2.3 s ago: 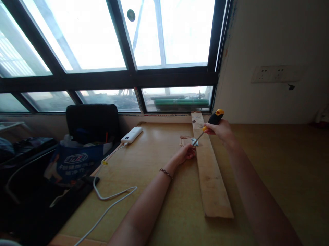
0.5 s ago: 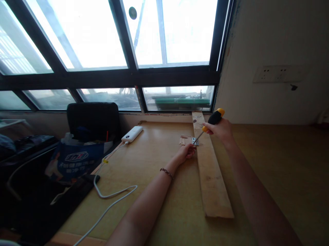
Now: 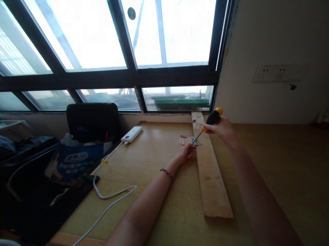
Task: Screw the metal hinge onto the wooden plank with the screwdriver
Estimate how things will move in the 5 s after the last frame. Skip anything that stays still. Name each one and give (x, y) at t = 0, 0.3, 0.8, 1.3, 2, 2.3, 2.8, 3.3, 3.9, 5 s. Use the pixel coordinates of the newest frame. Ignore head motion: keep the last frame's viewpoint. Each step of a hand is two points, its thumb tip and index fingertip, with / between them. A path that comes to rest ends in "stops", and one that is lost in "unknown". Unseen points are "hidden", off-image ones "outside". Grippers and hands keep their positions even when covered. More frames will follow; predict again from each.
left hand: (192, 144)/(195, 149) (193, 144)/(195, 149) (193, 145)/(195, 145) (193, 145)/(193, 143) stops

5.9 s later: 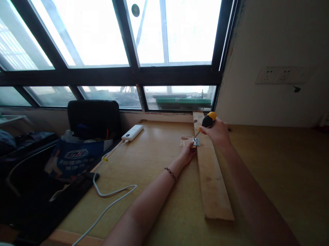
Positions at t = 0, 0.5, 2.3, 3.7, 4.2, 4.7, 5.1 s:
black and yellow screwdriver: (206, 124) (209, 122) (211, 122) (212, 121) (213, 121) (241, 151) (254, 165)

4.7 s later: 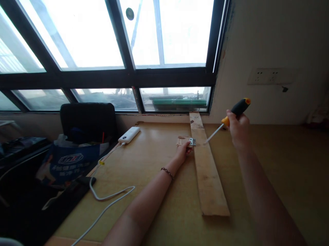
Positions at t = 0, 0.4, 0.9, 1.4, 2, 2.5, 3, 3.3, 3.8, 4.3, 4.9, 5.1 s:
black and yellow screwdriver: (234, 149) (248, 162) (249, 163) stops
left hand: (190, 141)/(190, 145) (190, 142)/(190, 145) (190, 141)/(190, 145) (190, 141)/(190, 144) (189, 144)/(183, 136) (190, 145)/(191, 144) stops

